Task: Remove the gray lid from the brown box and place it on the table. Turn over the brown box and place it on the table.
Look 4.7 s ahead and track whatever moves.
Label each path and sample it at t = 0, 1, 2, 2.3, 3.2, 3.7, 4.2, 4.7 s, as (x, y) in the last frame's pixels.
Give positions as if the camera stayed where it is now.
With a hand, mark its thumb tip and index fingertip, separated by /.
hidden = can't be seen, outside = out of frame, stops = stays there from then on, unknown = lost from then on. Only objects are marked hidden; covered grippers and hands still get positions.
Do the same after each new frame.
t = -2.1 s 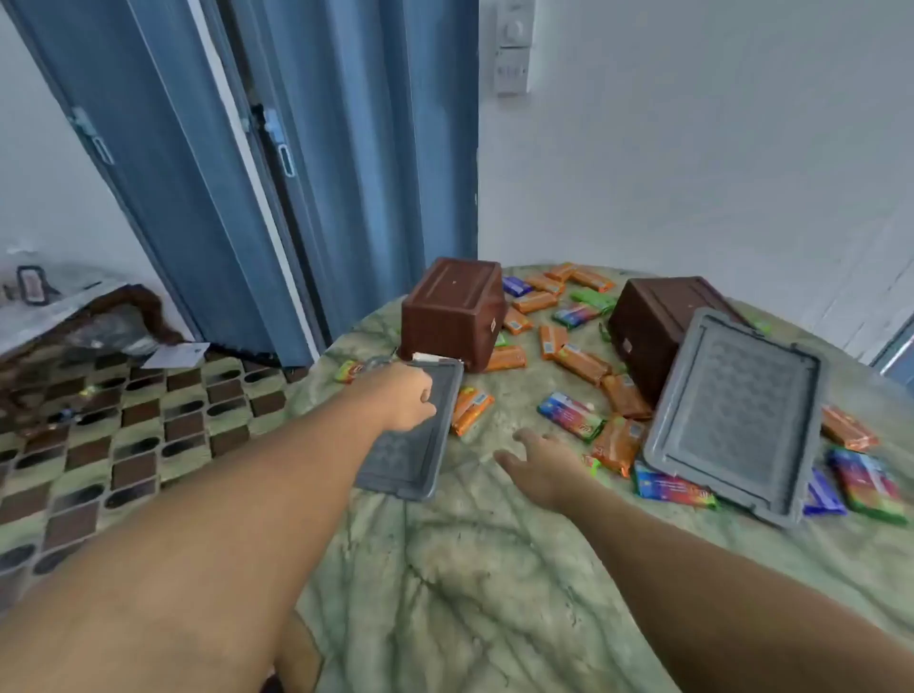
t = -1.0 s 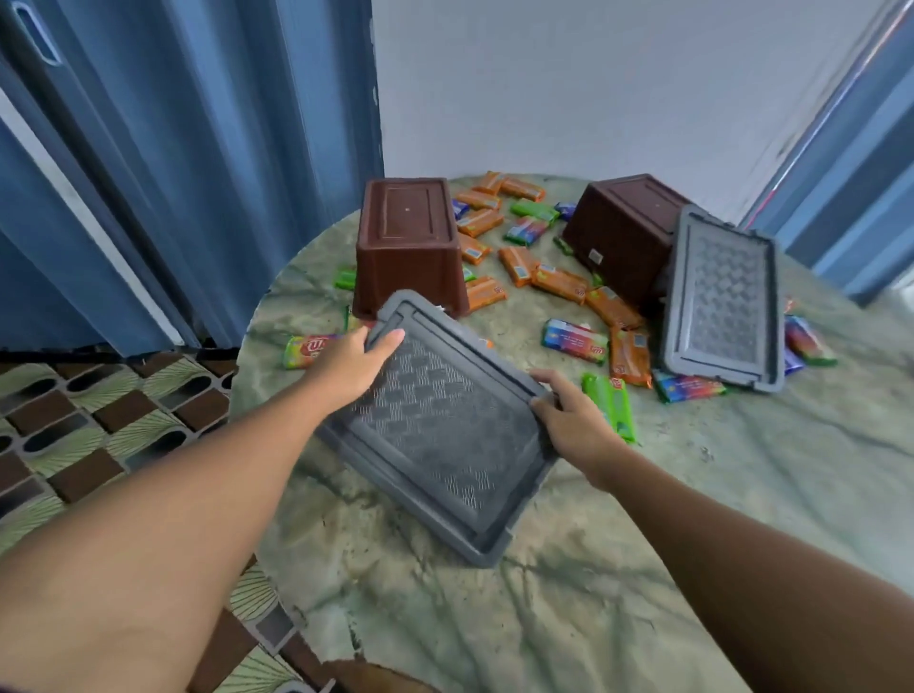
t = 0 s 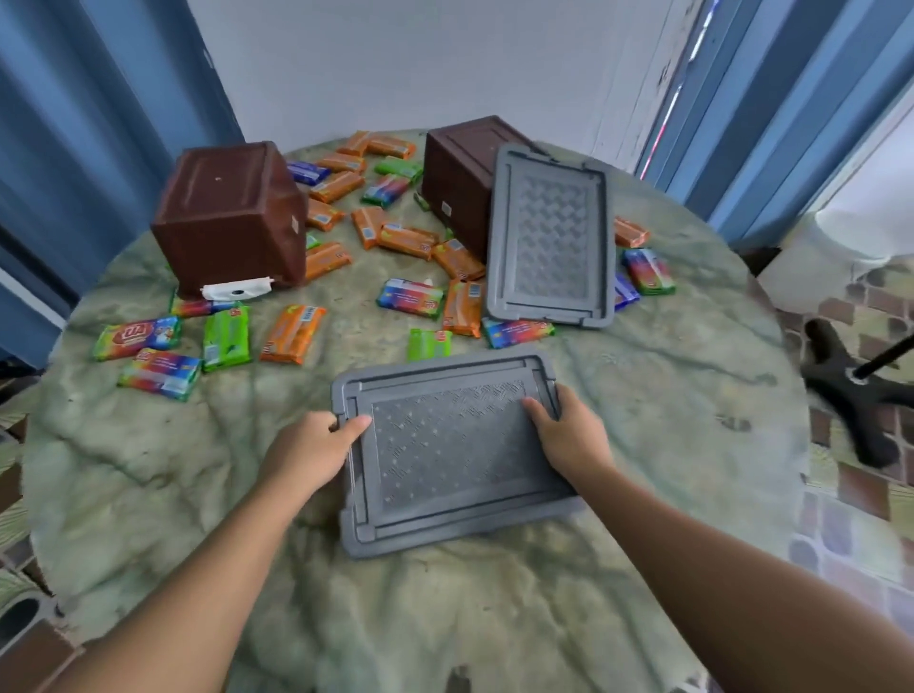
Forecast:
gray plastic lid: (457, 447) (628, 416) (621, 403) stops
brown plastic box: (233, 219) (233, 219) (233, 219) (233, 219) (215, 217) (227, 225) (196, 173) (222, 222)
left hand: (365, 413)/(330, 453) (554, 412)/(538, 440) (166, 343)/(136, 363) (124, 282)/(101, 322) (151, 136)/(150, 151) (200, 150)/(196, 147) (124, 101)/(136, 131) (56, 143)/(100, 173)
right hand: (528, 395)/(551, 388) (644, 390)/(689, 354) (240, 348)/(257, 344) (257, 320)/(261, 317) (214, 244)/(227, 240) (219, 239)/(222, 225) (243, 211)/(212, 204) (364, 253)/(324, 260)

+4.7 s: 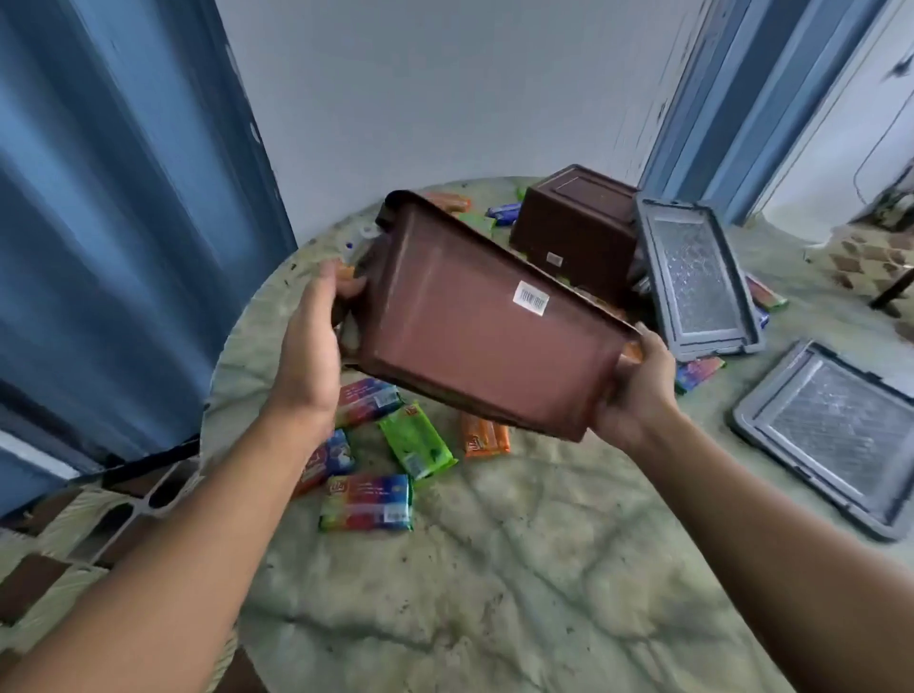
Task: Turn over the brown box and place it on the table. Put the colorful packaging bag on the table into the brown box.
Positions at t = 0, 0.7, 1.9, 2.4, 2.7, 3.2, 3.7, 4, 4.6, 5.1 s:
brown plastic box: (488, 321) (585, 489) (637, 556) (661, 568) stops
orange packet: (486, 436) (486, 436) (486, 436) (486, 436) (489, 428) (495, 416) (501, 361) (534, 368) (586, 526) (580, 529)
green packet: hidden hidden hidden hidden hidden (613, 402) (574, 352) (611, 376) (641, 529) (633, 535)
left hand: (335, 266)/(381, 292) (394, 490)/(413, 491) (560, 457)/(522, 449) (576, 442)/(537, 458) (532, 390)/(519, 410) (521, 424)/(461, 383) (528, 386)/(468, 348) (563, 399)/(505, 354) (593, 574)/(574, 499) (574, 549)/(570, 515)
right hand: (635, 327)/(580, 340) (683, 406)/(678, 436) (639, 444)/(630, 419) (654, 431)/(641, 427) (610, 391)/(615, 390) (608, 435)/(629, 364) (564, 377)/(589, 333) (592, 405)/(610, 340) (646, 556)/(613, 485) (642, 543)/(604, 494)

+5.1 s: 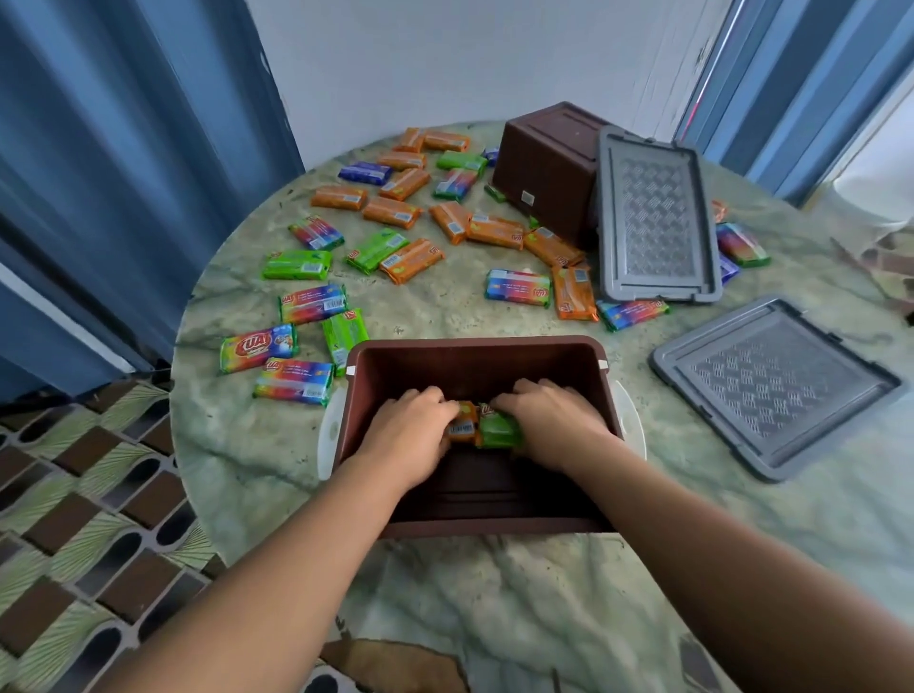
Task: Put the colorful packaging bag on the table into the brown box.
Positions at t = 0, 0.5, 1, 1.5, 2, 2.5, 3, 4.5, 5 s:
brown plastic box: (481, 437) (481, 437) (481, 437) (481, 437) (481, 437) (477, 448) (410, 458) (335, 461) (335, 461)
orange packet: (461, 423) (464, 416) (457, 431) (456, 430) (456, 428) (274, 459) stops
green packet: (497, 429) (497, 431) (493, 419) (495, 424) (496, 427) (416, 430) stops
rainbow packet: (293, 381) (293, 381) (293, 381) (293, 381) (293, 381) (293, 381) hidden (316, 377) (297, 332)
green packet: (344, 336) (344, 336) (344, 336) (344, 336) (344, 336) (344, 336) (344, 336) (357, 350) (335, 305)
left hand: (448, 435)/(455, 410) (436, 408)/(460, 380) (450, 424)/(446, 408) (448, 442)/(450, 404) (444, 436)/(449, 408) (435, 368)/(408, 331) (345, 390)/(321, 372) (299, 388)/(311, 360) (303, 364)/(274, 317)
right hand: (511, 441)/(490, 397) (505, 444)/(488, 403) (505, 435)/(494, 404) (490, 429)/(497, 391) (498, 436)/(487, 399) (496, 378)/(498, 327) (423, 369)/(418, 345) (312, 358)/(355, 299) (315, 332)/(353, 285)

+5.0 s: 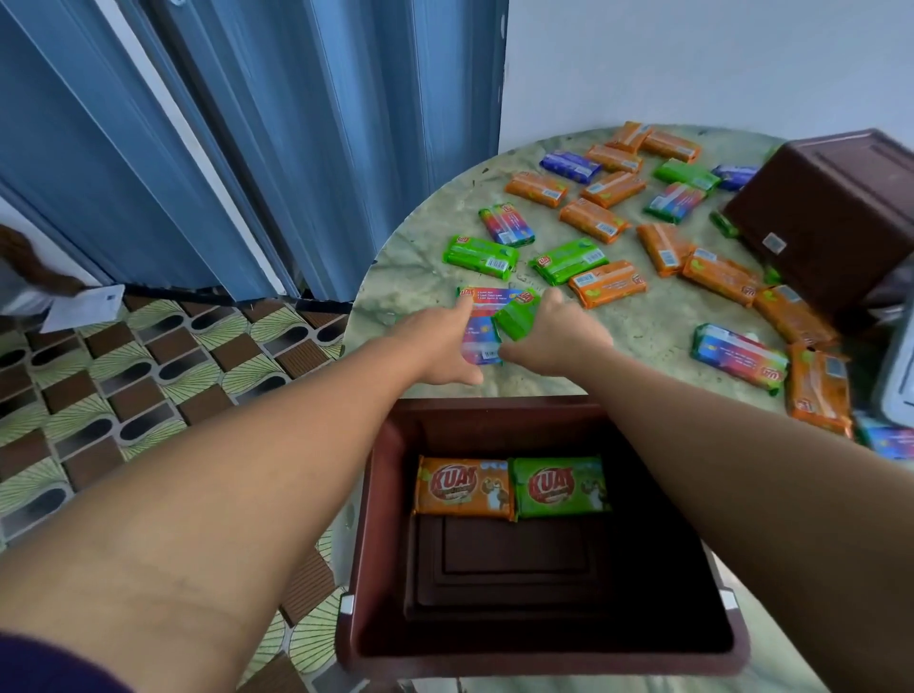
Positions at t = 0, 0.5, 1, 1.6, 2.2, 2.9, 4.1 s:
rainbow packet: (480, 340) (474, 351) (489, 520) (489, 537) (492, 520) (477, 537) (412, 442)
green packet: (517, 316) (546, 354) (532, 505) (530, 519) (530, 501) (525, 486) (525, 474)
left hand: (480, 379)/(463, 319) (484, 401)/(449, 341) (484, 576)/(477, 494) (484, 584)/(489, 522) (481, 522)/(491, 495) (459, 511)/(482, 502) (508, 511)/(489, 460)
right hand: (500, 348)/(551, 303) (531, 405)/(582, 354) (556, 578)/(547, 485) (558, 589)/(539, 489) (537, 593)/(537, 502) (546, 512)/(526, 473) (544, 490)/(552, 453)

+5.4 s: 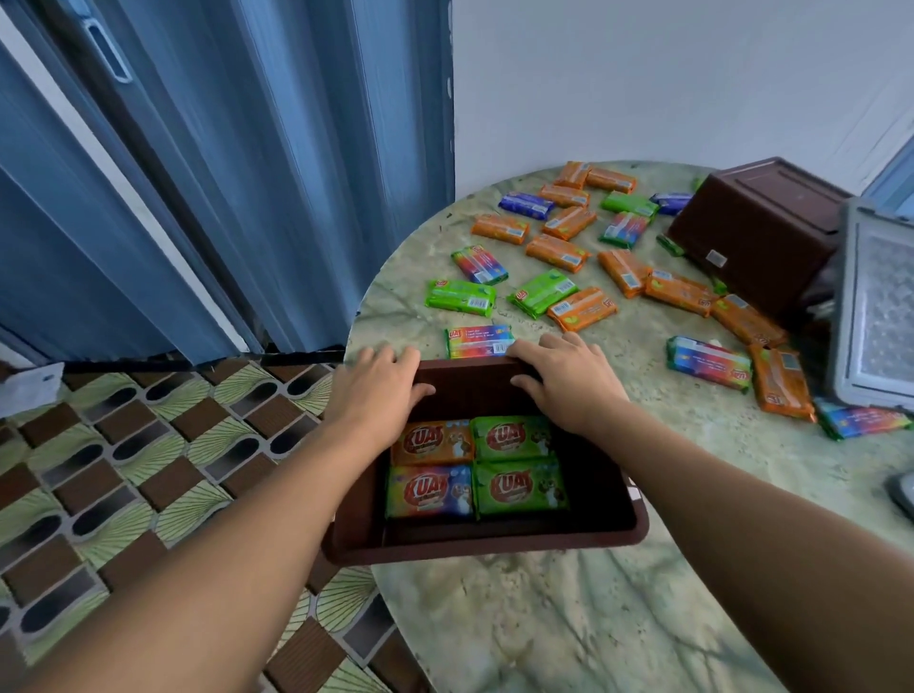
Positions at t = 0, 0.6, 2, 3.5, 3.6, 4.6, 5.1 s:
rainbow packet: hidden hidden (448, 299) (462, 440) (462, 440) (465, 441) (453, 358)
rainbow packet: (478, 340) (478, 340) (484, 296) (502, 437) (500, 435) (504, 442) (526, 409)
left hand: (435, 383)/(405, 367) (439, 334)/(429, 348) (450, 326)/(428, 278) (458, 455)/(456, 423) (459, 454)/(456, 423) (459, 460)/(462, 425) (449, 414)/(446, 377)
right hand: (513, 372)/(508, 349) (494, 350)/(515, 364) (470, 324)/(495, 280) (510, 463)/(493, 408) (504, 452)/(495, 414) (512, 447)/(486, 403) (522, 391)/(533, 353)

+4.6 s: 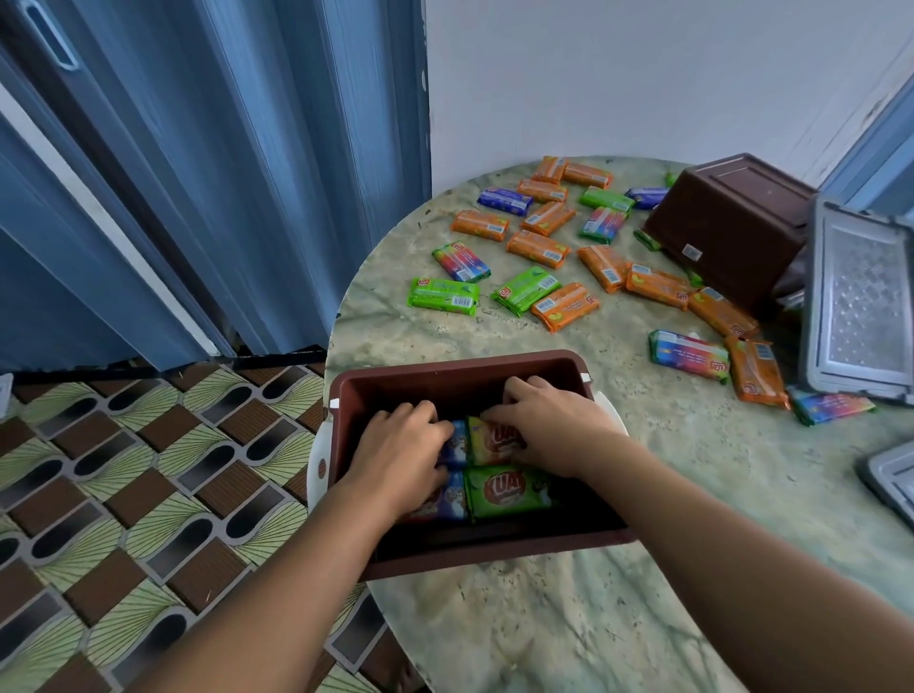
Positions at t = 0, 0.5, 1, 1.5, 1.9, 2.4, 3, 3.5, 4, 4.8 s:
brown plastic box: (471, 463) (471, 463) (467, 447) (452, 377) (452, 363) stops
rainbow packet: (454, 443) (438, 353) stops
rainbow packet: (493, 442) (513, 407) stops
green packet: (444, 296) (444, 296) (444, 296) (444, 296) (444, 296) (444, 296) (468, 297) (482, 254) (464, 258) (448, 347)
green packet: (526, 289) (526, 289) (526, 289) (526, 289) (526, 289) (526, 289) (517, 290) (508, 253) (501, 280) (470, 402)
left hand: (452, 463)/(453, 428) (441, 418)/(437, 380) (409, 376)/(384, 356) (433, 310)/(422, 288) (441, 300)/(432, 275) (465, 238)/(450, 260) (445, 298)/(457, 286) (478, 284)/(474, 237) (457, 291)/(461, 233) (434, 368)/(439, 342)
right hand: (505, 448)/(476, 405) (514, 391)/(523, 353) (510, 363)/(513, 345) (517, 327)/(527, 309) (523, 319)/(534, 304) (517, 272)/(524, 292) (534, 307)/(506, 273) (495, 273)/(511, 227) (470, 295)/(515, 254) (469, 432)/(487, 370)

